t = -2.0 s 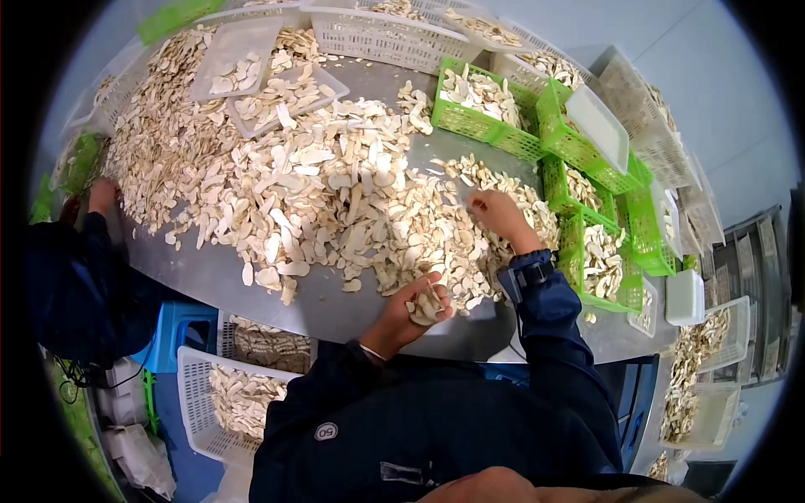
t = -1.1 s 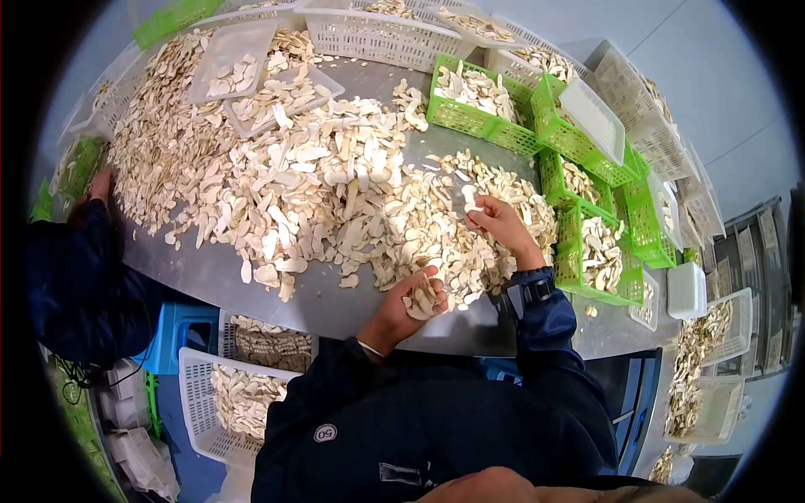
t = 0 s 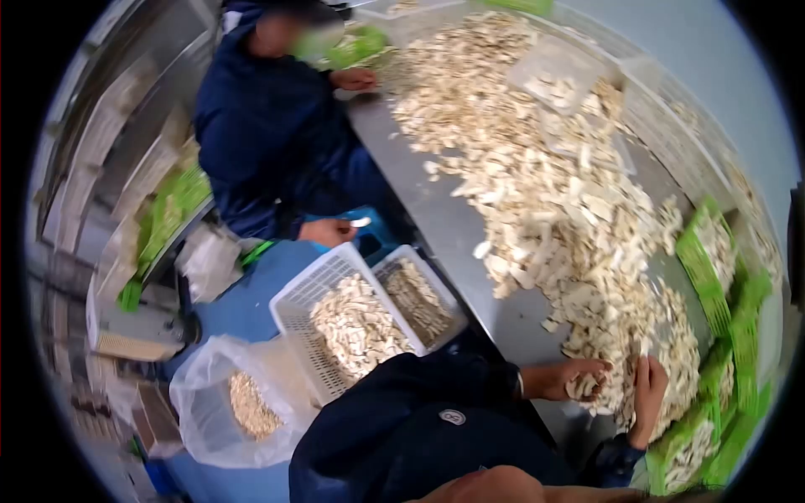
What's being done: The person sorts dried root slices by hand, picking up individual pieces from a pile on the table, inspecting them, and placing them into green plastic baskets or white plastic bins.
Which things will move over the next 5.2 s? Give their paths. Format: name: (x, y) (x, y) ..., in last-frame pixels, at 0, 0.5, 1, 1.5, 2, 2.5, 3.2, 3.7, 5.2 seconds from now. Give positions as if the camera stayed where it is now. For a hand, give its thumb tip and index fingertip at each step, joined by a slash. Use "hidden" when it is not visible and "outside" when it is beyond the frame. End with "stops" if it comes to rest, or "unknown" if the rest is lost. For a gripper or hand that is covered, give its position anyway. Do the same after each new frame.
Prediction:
dried root slice: (645, 347) (612, 374) hidden hidden hidden hidden hidden hidden hidden
dried root slice: hidden hidden hidden hidden hidden hidden (649, 336) (634, 348) hidden
left hand: (598, 366)/(611, 368) (596, 392)/(611, 375) (589, 404)/(608, 384) (591, 366)/(602, 367) (591, 364)/(603, 365) (594, 361)/(606, 366) stops
right hand: (644, 357)/(640, 375) (613, 386)/(610, 392) (604, 394)/(606, 405) (624, 344)/(630, 328) (636, 316)/(637, 315) (621, 317)/(622, 310) (654, 336)/(653, 327) (635, 355)/(631, 347) (663, 356)/(666, 357)

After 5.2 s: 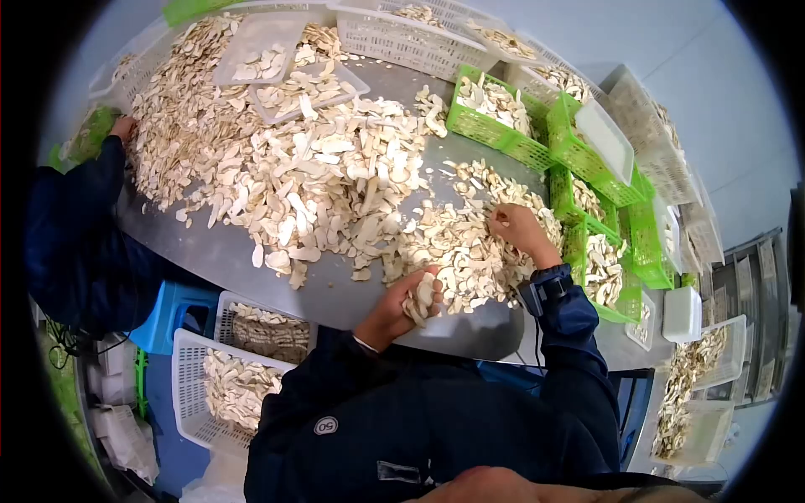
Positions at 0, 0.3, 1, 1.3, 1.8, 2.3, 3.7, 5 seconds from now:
right hand: (493, 222)/(497, 220) (474, 216)/(472, 210) (475, 206)/(474, 198) (487, 197)/(485, 188) (470, 208)/(460, 200) (468, 213)/(464, 203) (459, 205)/(449, 201) (502, 141)/(496, 135)

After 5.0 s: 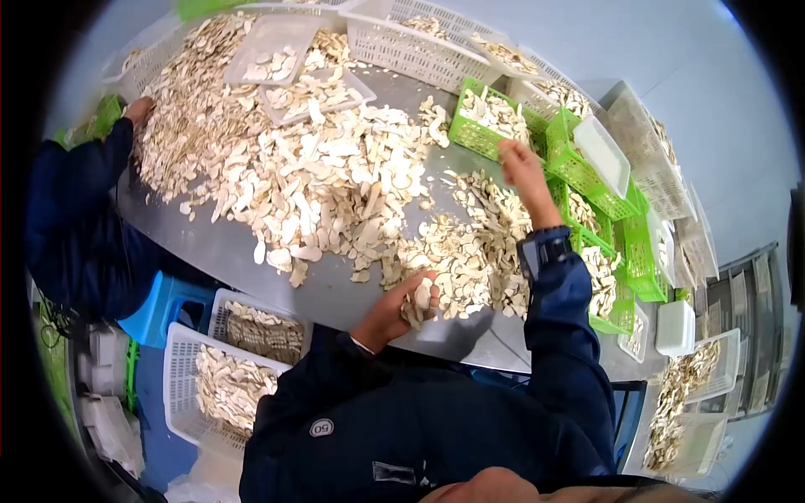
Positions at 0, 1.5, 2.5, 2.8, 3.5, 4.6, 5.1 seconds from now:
handful of dried root slices: (419, 302) (419, 310) (419, 309) (420, 310) (422, 311) (417, 311) (418, 331)
dried root slice: hidden hidden (442, 245) (406, 254) hidden hidden hidden
left hand: (417, 277)/(434, 277) (423, 286)/(438, 289) (423, 285)/(439, 289) (425, 286)/(439, 289) (426, 289)/(441, 296) (424, 288)/(439, 292) (430, 307)/(443, 317)
right hand: (502, 152)/(497, 146) (435, 247)/(428, 246) (445, 239)/(440, 238) (407, 249)/(403, 248) (397, 269)/(395, 261) (413, 246)/(413, 246) (415, 251)/(420, 253)

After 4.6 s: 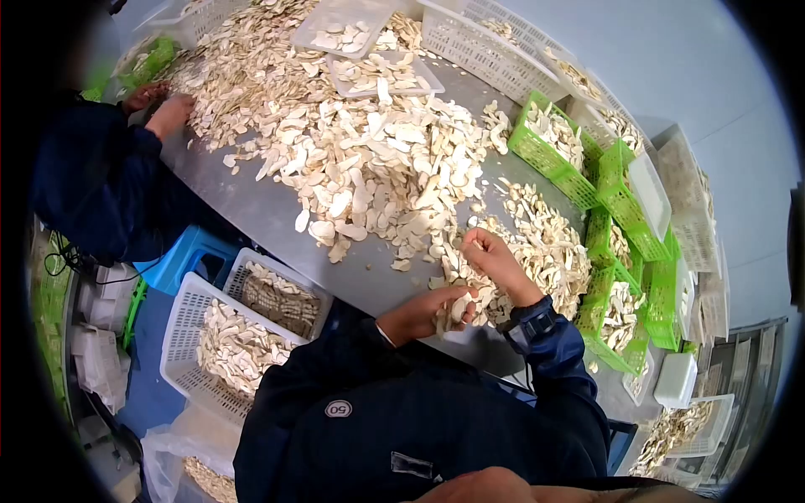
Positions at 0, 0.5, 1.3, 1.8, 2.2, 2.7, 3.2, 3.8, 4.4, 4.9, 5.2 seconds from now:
handful of dried root slices: (453, 311) (450, 332) (451, 327) (447, 324) (446, 320) (432, 309) (416, 282) (421, 277) (430, 277) stops
left hand: (465, 289)/(478, 296) (468, 310)/(477, 322) (466, 302)/(475, 313) (459, 299)/(469, 312) (461, 294)/(468, 303) (441, 281)/(455, 287) (419, 252)/(439, 248) (417, 251)/(435, 245) (424, 256)/(439, 248) stops
right hand: (462, 246)/(462, 246) (463, 251)/(466, 254) (452, 250)/(445, 245) (427, 228)/(426, 218) (468, 226)/(469, 216) (450, 236)/(448, 228) (447, 258)/(445, 253) (449, 251)/(448, 247) (459, 250)/(455, 246) (447, 255)/(441, 244) (447, 256)/(446, 257)

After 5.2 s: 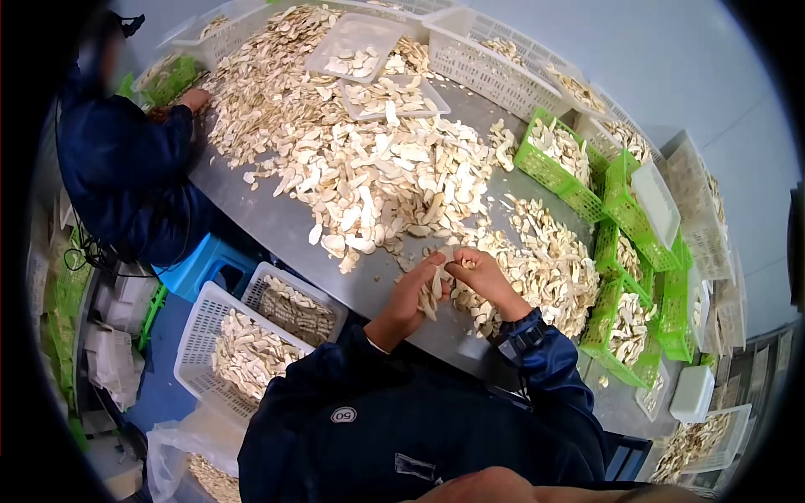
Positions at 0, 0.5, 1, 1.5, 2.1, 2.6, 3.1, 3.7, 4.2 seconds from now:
handful of dried root slices: (433, 289) (436, 288) (429, 289) (434, 297) (427, 291) (278, 313) (431, 250) (566, 156) (623, 116)
left hand: (427, 266)/(443, 258) (428, 265)/(444, 257) (422, 262)/(441, 256) (430, 270)/(449, 268) (419, 265)/(435, 260) (254, 293)/(268, 283) (415, 224)/(433, 220) (528, 237)/(526, 214) (478, 201)/(472, 177)
right hand: (449, 268)/(449, 269) (460, 259)/(455, 261) (453, 272)/(451, 265) (481, 258)/(467, 257) (486, 259)/(464, 241) (449, 266)/(442, 259) (476, 256)/(458, 244) (476, 247)/(480, 225) (619, 117)/(632, 123)

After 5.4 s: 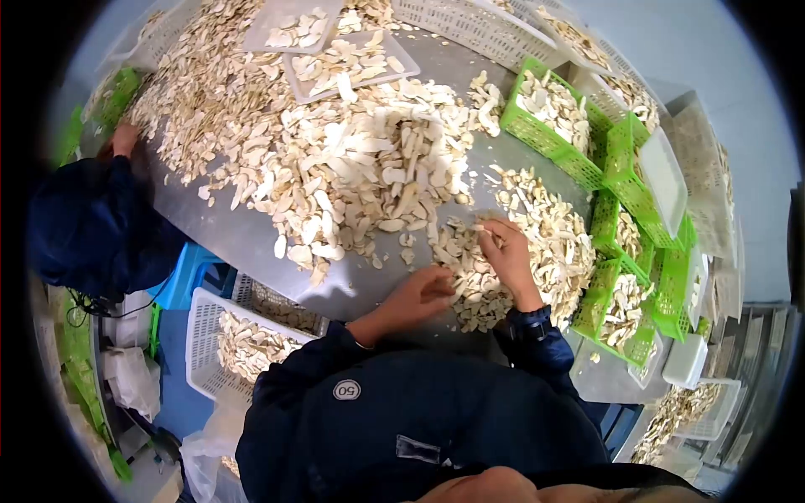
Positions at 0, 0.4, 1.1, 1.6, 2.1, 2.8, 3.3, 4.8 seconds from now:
small pile of dried root slices: (473, 277) (473, 277) (473, 277) (473, 277) (473, 277) (491, 266) (537, 273) (534, 265)
left hand: (445, 298)/(451, 276) (436, 279)/(444, 280) (431, 273)/(432, 284) (431, 272)/(436, 281) (431, 271)/(438, 277) (383, 248)/(397, 264) (404, 252)/(409, 264) (433, 289)/(426, 308)
right hand: (482, 234)/(482, 225) (489, 248)/(489, 240) (487, 260)/(500, 240) (519, 256)/(525, 240) (497, 241)/(501, 228) (421, 304)/(418, 278) (479, 301)/(476, 286) (462, 280)/(460, 265)

